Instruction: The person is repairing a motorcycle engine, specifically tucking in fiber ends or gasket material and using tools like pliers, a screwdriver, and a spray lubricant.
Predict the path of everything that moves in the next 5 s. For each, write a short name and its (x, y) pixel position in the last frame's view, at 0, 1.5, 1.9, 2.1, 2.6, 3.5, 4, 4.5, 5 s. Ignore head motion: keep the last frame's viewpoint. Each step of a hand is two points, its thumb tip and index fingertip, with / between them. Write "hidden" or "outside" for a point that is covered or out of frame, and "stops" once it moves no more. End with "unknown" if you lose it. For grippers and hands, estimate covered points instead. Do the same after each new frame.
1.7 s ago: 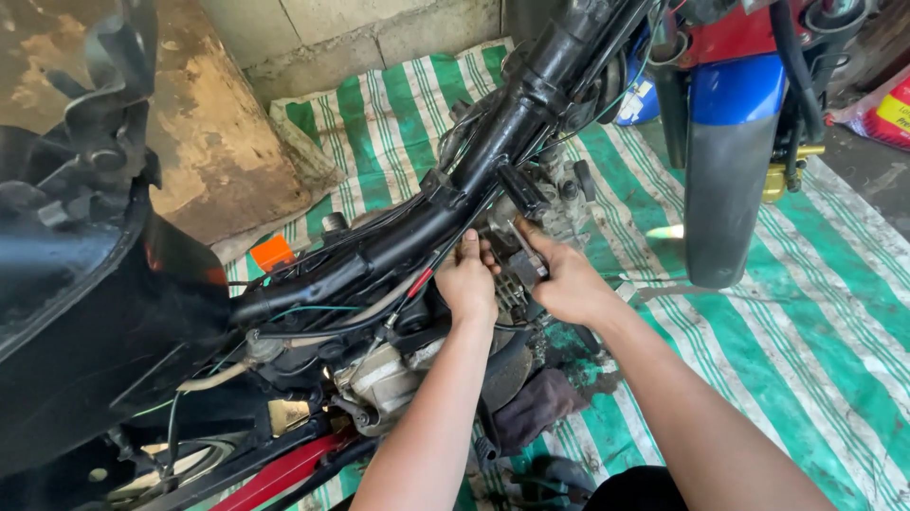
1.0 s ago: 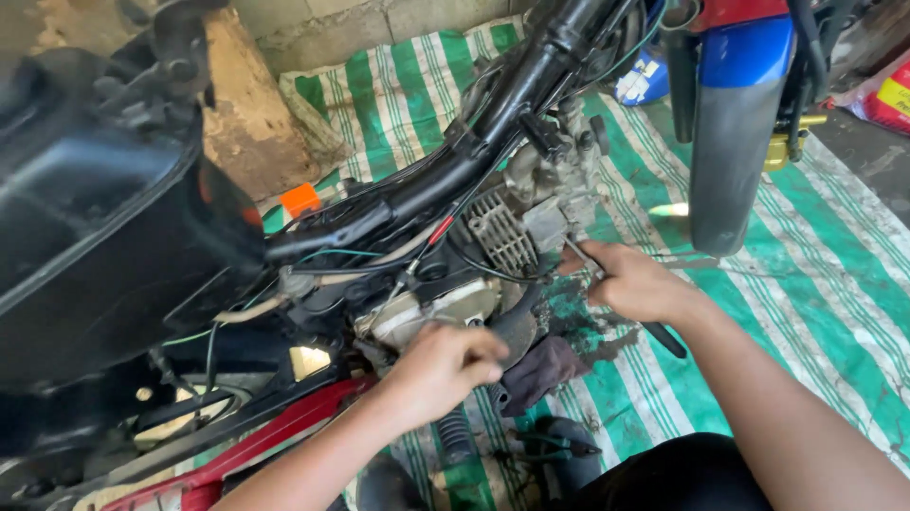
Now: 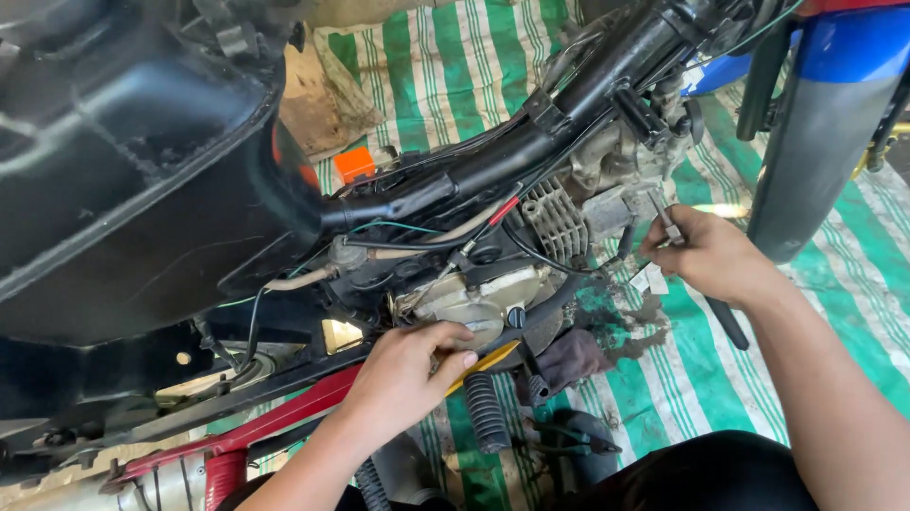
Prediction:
black-handled long-nose pliers: (690, 261) hidden (606, 298) (618, 353) (617, 334) (603, 340) (607, 332) (614, 325) (617, 327)

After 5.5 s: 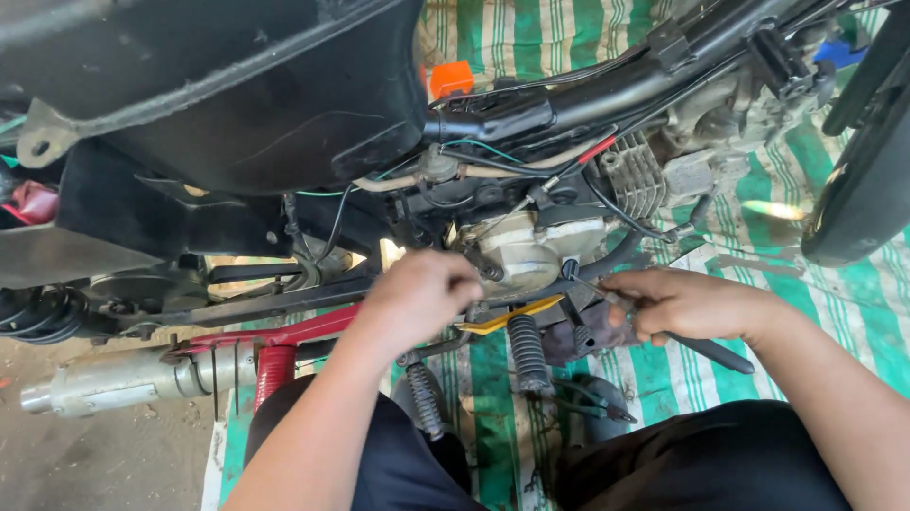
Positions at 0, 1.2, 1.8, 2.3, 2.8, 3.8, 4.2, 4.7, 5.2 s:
black-handled long-nose pliers: (647, 324) (635, 328) (707, 275) (737, 279) (741, 274) (725, 271) (718, 277) (644, 322) (628, 341)
yellow plastic pry tool: (509, 317) (535, 331) (626, 223) (641, 230) (639, 233) (631, 233) (619, 241) (560, 278) (461, 315)
left hand: (478, 294)/(484, 290) (503, 340)/(485, 335) (516, 217)/(512, 197) (517, 214)/(506, 198) (514, 212)/(507, 200) (514, 211)/(510, 200) (520, 274)/(512, 259) (545, 254)/(535, 260) (477, 234)/(472, 237)
right hand: (640, 328)/(593, 288) (582, 364)/(580, 325) (669, 272)/(640, 258) (684, 274)/(656, 270) (681, 276)/(656, 272) (674, 274)/(649, 269) (662, 280)/(643, 275) (595, 321)/(583, 311) (601, 330)/(582, 300)

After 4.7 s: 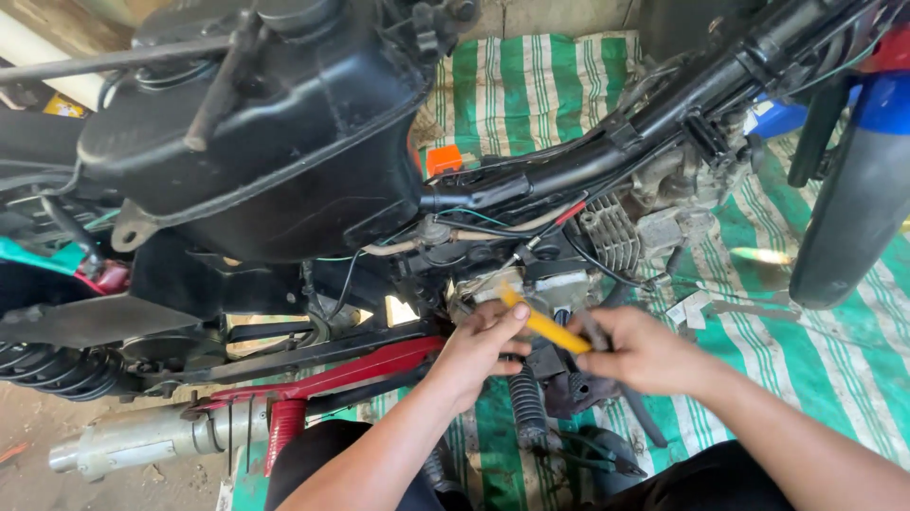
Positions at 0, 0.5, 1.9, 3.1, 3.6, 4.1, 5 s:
black-handled long-nose pliers: (614, 363) (609, 383) (502, 379) stops
yellow plastic pry tool: (546, 326) (455, 363) (487, 353) (637, 268) (623, 270) (630, 260) (620, 275)
left hand: (529, 305)/(524, 311) (467, 288)/(463, 291) (498, 303)/(497, 300) (489, 240)/(490, 236) (470, 315)/(455, 345) (460, 351)/(452, 340) (410, 240)/(420, 249)
right hand: (581, 367)/(571, 357) (590, 376)/(572, 348) (531, 347)/(550, 363) (611, 273)/(606, 269) (616, 278)/(603, 272) (611, 279)/(605, 272) (608, 296)/(596, 293)

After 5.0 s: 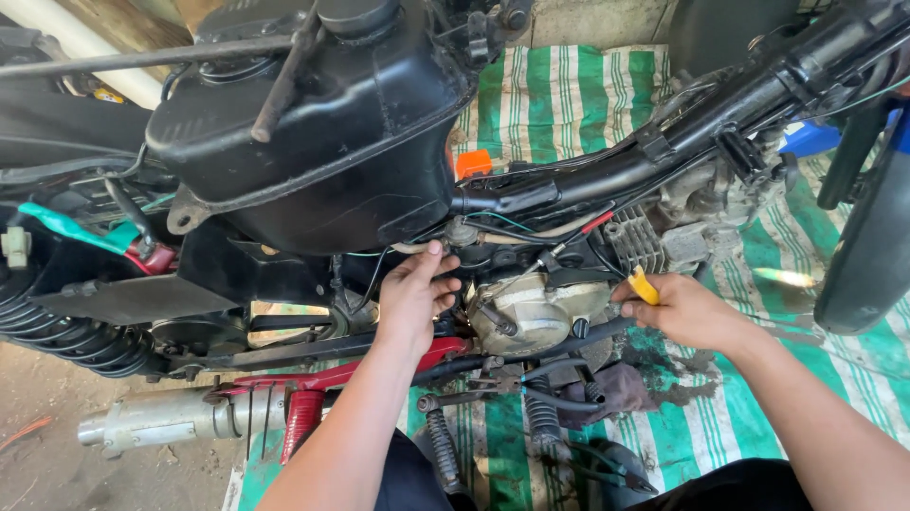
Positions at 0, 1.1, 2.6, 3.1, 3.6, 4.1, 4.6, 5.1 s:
yellow plastic pry tool: (644, 288) (624, 274) (680, 239) (641, 271) (631, 281) (635, 284) (655, 288) (633, 282)
left hand: (437, 242)/(446, 252) (493, 285)/(493, 284) (475, 252)/(488, 247) (446, 274)/(455, 280) (464, 261)/(470, 274) (492, 275)/(495, 259) (482, 285)/(477, 276) (468, 258)/(470, 271)
right hand: (631, 309)/(618, 304) (611, 300)/(605, 299) (650, 254)/(640, 245) (626, 289)/(613, 289) (621, 305)/(612, 302) (632, 316)/(625, 313) (647, 305)/(626, 296) (623, 267)/(611, 241)

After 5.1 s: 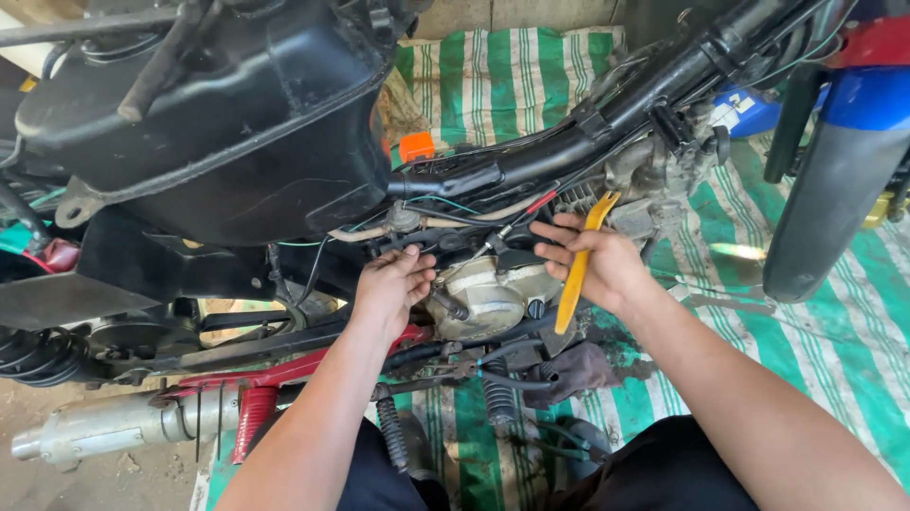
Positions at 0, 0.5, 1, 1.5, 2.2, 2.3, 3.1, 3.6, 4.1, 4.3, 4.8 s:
yellow plastic pry tool: (580, 263) (558, 257) (579, 248) (580, 245) (580, 242) (578, 241) (603, 249) (524, 295) (476, 304) (472, 326) (445, 334)
left hand: (416, 245)/(419, 258) (520, 325)/(513, 316) (542, 308)/(534, 280) (544, 305)/(528, 271) (549, 286)/(534, 258) (551, 287)/(532, 260) (421, 334)/(408, 322) (425, 335)/(415, 305) (418, 316)/(415, 289) (382, 303)/(400, 272) (364, 348)/(367, 362)
right hand: (570, 248)/(557, 222) (547, 241)/(541, 216) (562, 246)/(560, 220) (568, 244)/(560, 209) (570, 244)/(568, 205) (568, 244)/(566, 206) (588, 265)/(590, 244) (530, 305)/(511, 316) (487, 299)/(448, 298) (468, 325)/(435, 320) (462, 330)/(411, 310)

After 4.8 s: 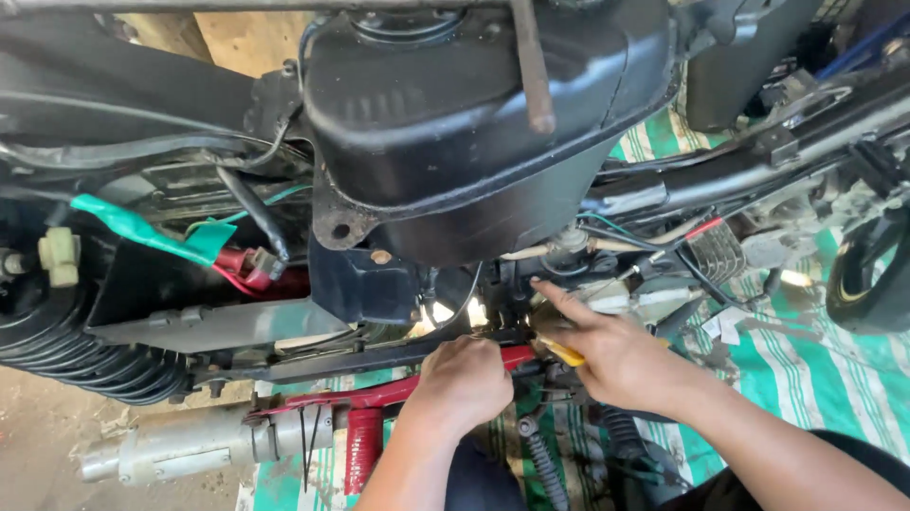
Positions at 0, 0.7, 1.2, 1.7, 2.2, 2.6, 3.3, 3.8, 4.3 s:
yellow plastic pry tool: (574, 356) (537, 315) (559, 324) (560, 317) (665, 315) (674, 319) (669, 304) (674, 305) (680, 303)
left hand: (492, 369)/(490, 384) (485, 373)/(484, 375) (491, 375)/(493, 365) (485, 372)/(493, 366) (482, 338)/(508, 313) (479, 321)/(470, 286) (481, 307)/(463, 290) (378, 272)/(312, 212) (425, 333)/(395, 294)
right hand: (593, 353)/(533, 328) (547, 338)/(502, 284) (545, 326)/(493, 286) (547, 326)/(497, 298) (672, 326)/(624, 298) (671, 334)/(663, 332) (680, 327)/(650, 306) (684, 324)/(656, 307) (691, 322)/(662, 302)

